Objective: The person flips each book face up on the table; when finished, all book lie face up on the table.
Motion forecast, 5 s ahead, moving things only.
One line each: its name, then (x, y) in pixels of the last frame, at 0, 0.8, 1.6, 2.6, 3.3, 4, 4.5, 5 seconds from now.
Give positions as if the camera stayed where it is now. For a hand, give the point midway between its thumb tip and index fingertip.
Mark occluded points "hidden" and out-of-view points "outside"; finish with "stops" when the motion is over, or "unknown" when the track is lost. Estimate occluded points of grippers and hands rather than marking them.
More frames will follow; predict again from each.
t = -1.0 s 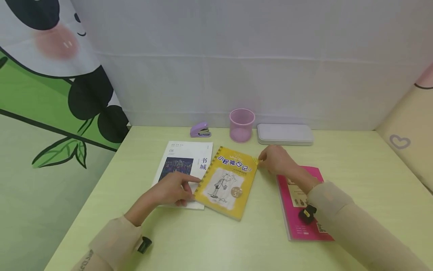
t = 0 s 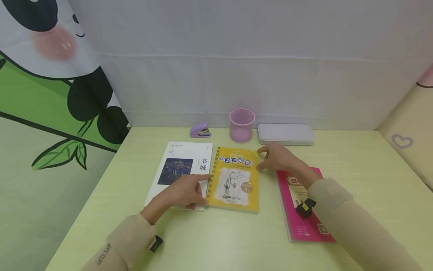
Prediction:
left hand: (204, 190) (207, 187) (208, 185) (209, 184) (209, 184) (217, 181) (237, 189) (269, 202)
right hand: (251, 159) (251, 155) (250, 154) (250, 153) (250, 153) (263, 146) (291, 150) (307, 164)

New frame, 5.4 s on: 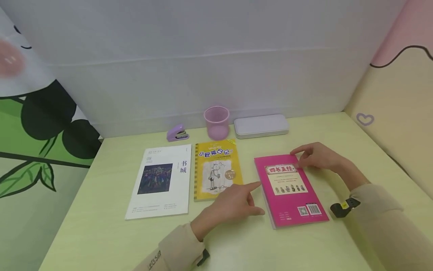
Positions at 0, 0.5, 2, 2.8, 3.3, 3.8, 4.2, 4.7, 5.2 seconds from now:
pink book: (290, 189) (289, 189) (282, 194) (284, 195) (286, 197) (286, 199) (286, 196) (284, 191) (281, 185)
left hand: (256, 197) (257, 202) (253, 208) (253, 209) (253, 209) (254, 211) (256, 212) (254, 213) (251, 211)
right hand: (286, 159) (287, 161) (292, 168) (299, 162) (299, 165) (301, 166) (303, 165) (303, 162) (302, 158)

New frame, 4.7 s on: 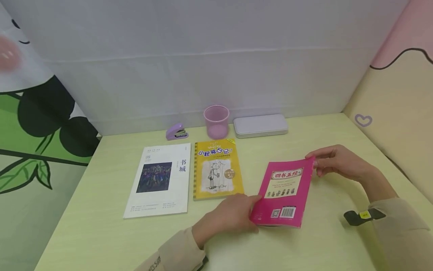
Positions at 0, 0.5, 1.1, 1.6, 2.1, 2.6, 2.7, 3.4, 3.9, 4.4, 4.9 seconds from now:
pink book: (283, 191) (281, 185) (277, 176) (271, 165) (267, 164) (263, 164) (262, 164) (257, 168) stops
left hand: (254, 213) (251, 211) (238, 201) (230, 175) (224, 166) (221, 168) stops
right hand: (303, 162) (302, 158) (302, 150) (302, 144) (296, 141) (289, 141) (287, 141) (278, 152) stops

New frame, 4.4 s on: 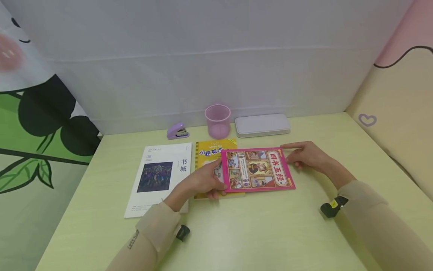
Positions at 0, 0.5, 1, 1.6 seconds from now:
left hand: (220, 171) (220, 170) (215, 157) (217, 151)
right hand: (277, 153) (276, 154) (280, 160) (280, 173)

